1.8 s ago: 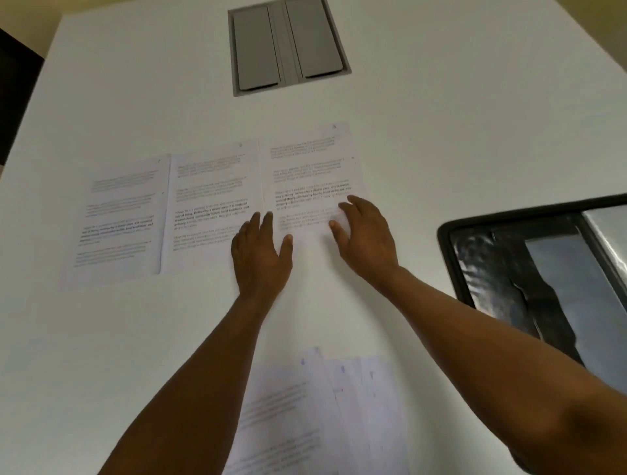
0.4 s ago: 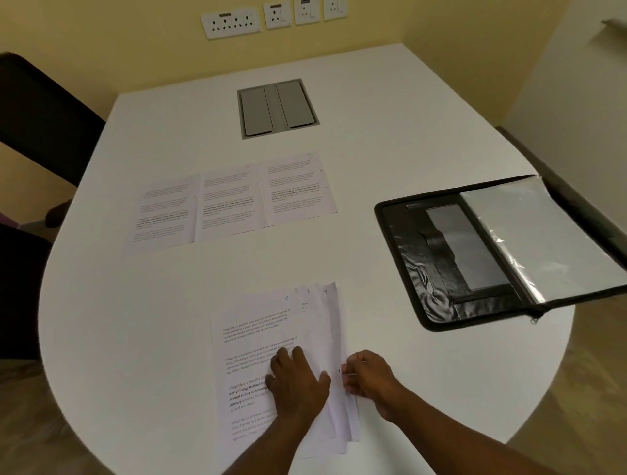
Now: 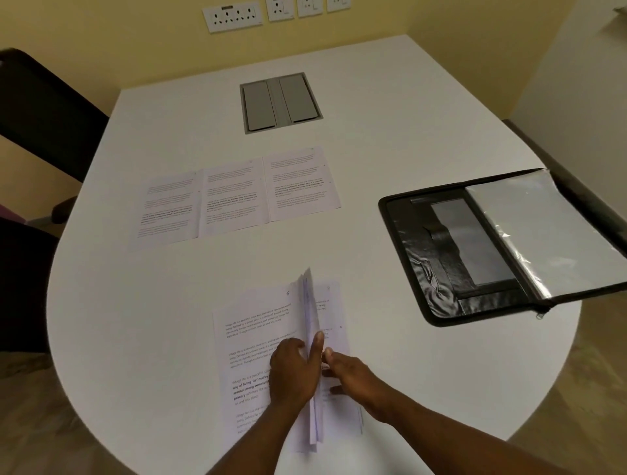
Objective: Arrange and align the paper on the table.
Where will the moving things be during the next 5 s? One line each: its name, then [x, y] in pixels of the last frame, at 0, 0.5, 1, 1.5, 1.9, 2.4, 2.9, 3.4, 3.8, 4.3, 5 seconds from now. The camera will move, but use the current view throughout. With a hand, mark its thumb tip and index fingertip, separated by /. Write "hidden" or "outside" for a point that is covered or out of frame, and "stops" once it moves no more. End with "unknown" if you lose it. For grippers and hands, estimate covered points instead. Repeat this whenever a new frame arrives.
printed sheet numbered 6: [260, 362] [255, 362] [251, 364] [247, 364] [245, 364] [259, 360] [259, 360] [258, 366] [243, 370] stops
printed sheet numbered 8: hidden hidden hidden hidden hidden hidden hidden hidden [306, 345] [306, 359] [284, 362]
left hand: [319, 336]/[306, 345] [300, 344]/[296, 337] [308, 336]/[308, 350] [293, 331]/[288, 352] [292, 329]/[294, 343] [320, 351]/[295, 324] [322, 351]/[285, 342] [318, 351]/[284, 339] [287, 346]/[283, 356] [281, 347]/[280, 353] [288, 347]/[280, 338]
right hand: [324, 352]/[314, 353] [334, 362]/[348, 341] [306, 360]/[309, 346] [341, 337]/[338, 363] [341, 355]/[344, 367] [352, 333]/[356, 324] [338, 354]/[334, 352] [325, 369]/[325, 364] [320, 359]/[323, 354] [314, 357]/[323, 355] [322, 361]/[330, 338]

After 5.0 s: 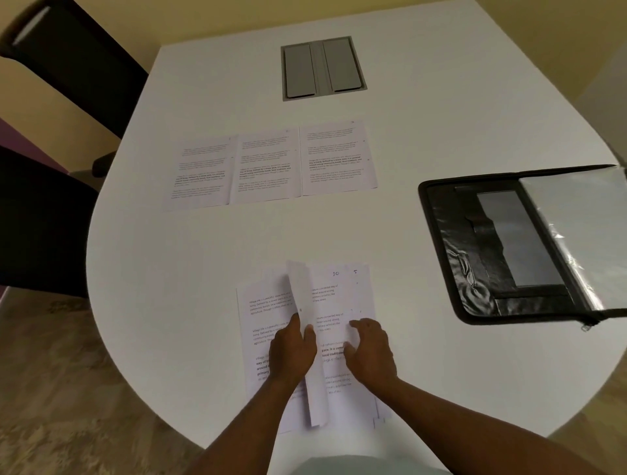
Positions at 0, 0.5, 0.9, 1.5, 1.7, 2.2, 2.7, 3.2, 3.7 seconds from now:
printed sheet numbered 4: hidden hidden [340, 357] [342, 347] [371, 321] [440, 225] [436, 164] [418, 144] [404, 143]
printed sheet numbered 6: [266, 343] [260, 342] [259, 342] [256, 342] [259, 339] [279, 311] [279, 311] hidden hidden
left hand: [311, 323]/[304, 313] [305, 324]/[279, 290] [309, 319]/[308, 320] [300, 318]/[297, 318] [308, 317]/[305, 313] [369, 261]/[360, 254] [389, 179]/[384, 167] [386, 157]/[381, 151] [384, 160]/[375, 154]
right hand: [344, 341]/[354, 320] [339, 328]/[339, 325] [337, 330]/[338, 328] [361, 319]/[366, 328] [405, 289]/[409, 297] [498, 207]/[490, 214] [471, 147]/[469, 151] [445, 125]/[445, 129] [415, 157]/[422, 152]

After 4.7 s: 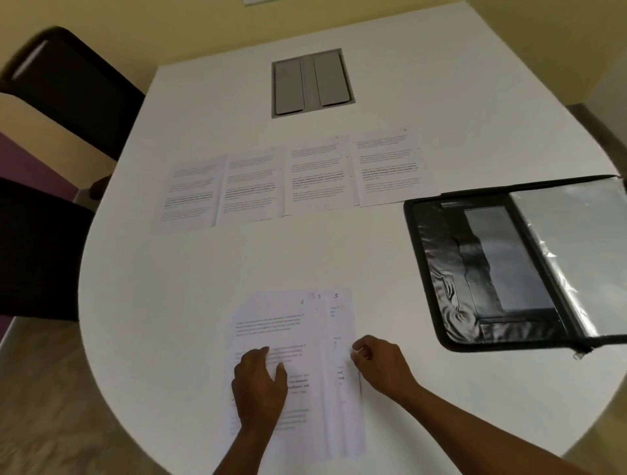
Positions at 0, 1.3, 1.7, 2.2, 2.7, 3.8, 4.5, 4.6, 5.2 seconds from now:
printed sheet numbered 5: [344, 348] [343, 357] [353, 313] [412, 242] [467, 181] [452, 153] stops
printed sheet numbered 6: [279, 362] [279, 362] [279, 362] [279, 362] [279, 362] [279, 362] [279, 362] [279, 362] [266, 383]
left hand: [283, 372]/[268, 356] [296, 384]/[272, 348] [298, 382]/[273, 348] [353, 260]/[358, 263] [431, 184]/[433, 184] [434, 168]/[422, 163] [389, 260]/[374, 251] [372, 287]/[357, 276] [264, 381]/[229, 365]
right hand: [355, 353]/[354, 352] [347, 338]/[347, 347] [395, 291]/[394, 297] [466, 214]/[469, 217] [518, 142]/[514, 143] [483, 138]/[487, 139] [426, 237]/[433, 220] [409, 261]/[415, 240] [323, 386]/[328, 369]

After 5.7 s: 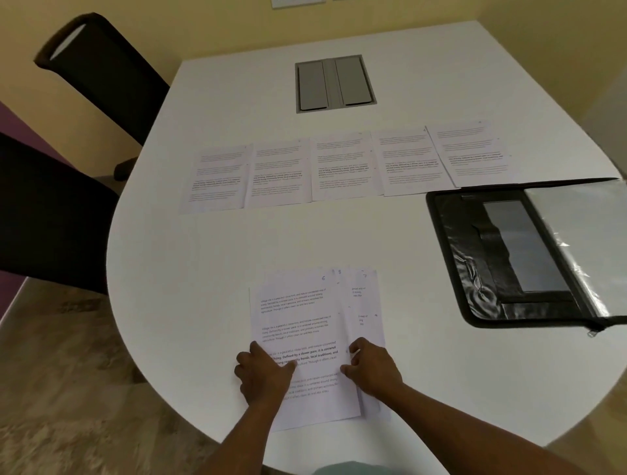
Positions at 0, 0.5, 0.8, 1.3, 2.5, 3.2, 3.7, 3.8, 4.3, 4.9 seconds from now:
printed sheet numbered 6: [304, 348] [320, 339] [371, 295] [478, 218] [530, 152] stops
printed sheet numbered 8: hidden hidden [289, 318] [289, 318] [289, 318] [289, 318] [289, 318] [289, 318] [308, 342] [316, 340]
left hand: [297, 362]/[257, 348] [293, 334]/[262, 327] [327, 295]/[318, 280] [445, 210]/[450, 204] [513, 148]/[503, 141] [502, 188]/[492, 185] [397, 289]/[391, 282] [364, 313]/[359, 303] [298, 345]/[259, 332] [297, 349]/[259, 327]
right hand: [339, 367]/[349, 350] [367, 333]/[369, 338] [428, 295]/[430, 300] [547, 211]/[546, 214] [578, 144]/[584, 151] [529, 181]/[531, 185] [441, 281]/[442, 280] [420, 306]/[420, 304] [373, 339]/[385, 333] [385, 320]/[386, 329]

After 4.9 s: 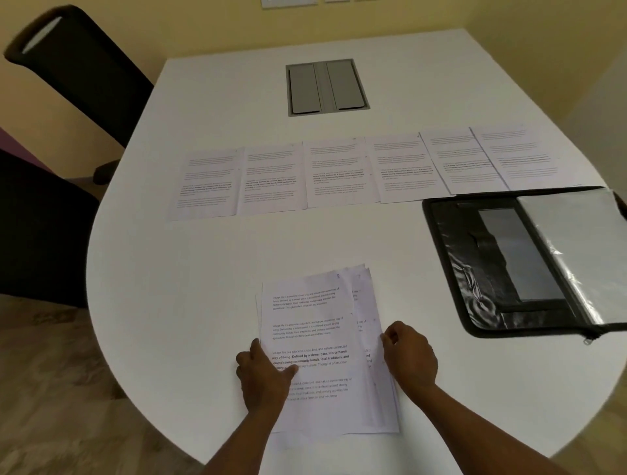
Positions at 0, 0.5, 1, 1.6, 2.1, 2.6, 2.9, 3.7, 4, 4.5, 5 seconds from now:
printed sheet numbered 7: [370, 333] [372, 318] [373, 318] [377, 327] [400, 238] [270, 262] [217, 276] [186, 276] [180, 271] stops
printed sheet numbered 8: [313, 353] [319, 356] [318, 358] [318, 343] [320, 343] [323, 364] [323, 364] [323, 364] [323, 364] [319, 346] [322, 352]
left hand: [297, 366]/[255, 342] [301, 367]/[263, 341] [300, 365]/[263, 335] [296, 359]/[261, 330] [295, 358]/[263, 332] [193, 288]/[217, 291] [173, 304]/[166, 296] [175, 301]/[156, 291] [196, 301]/[175, 287] [292, 351]/[260, 333] [290, 362]/[269, 355]
right hand: [387, 333]/[389, 342] [372, 334]/[382, 323] [366, 333]/[382, 320] [386, 304]/[387, 311] [444, 219]/[445, 224] [309, 239]/[314, 247] [253, 255]/[257, 258] [204, 289]/[204, 264] [237, 289]/[244, 271] [345, 338]/[362, 317] [359, 350]/[370, 345]

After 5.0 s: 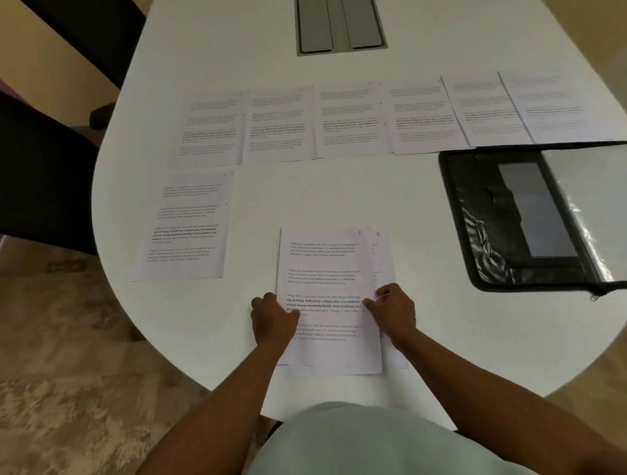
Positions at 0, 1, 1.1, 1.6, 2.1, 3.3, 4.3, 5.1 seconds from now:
printed sheet numbered 7: [186, 225] [186, 225] [186, 225] [186, 225] [186, 225] [186, 225] [164, 222] [168, 222]
printed sheet numbered 8: [328, 302] [290, 276] [306, 280] [323, 254] [278, 228] [268, 222] [259, 225] [250, 216]
printed sheet numbered 9: [385, 264] [389, 278] [404, 278] [474, 222] [438, 137] [346, 213] [332, 205] [330, 210]
left hand: [298, 309]/[277, 302] [260, 287]/[257, 285] [273, 287]/[270, 286] [290, 260]/[287, 259] [246, 232]/[241, 232] [238, 232]/[229, 212] [219, 229]/[186, 224] [257, 240]/[239, 222]
right hand: [365, 300]/[377, 295] [391, 284]/[395, 293] [409, 280]/[413, 288] [513, 183]/[521, 187] [486, 108]/[491, 113] [347, 222]/[361, 198] [323, 231]/[336, 205] [415, 259]/[446, 247]

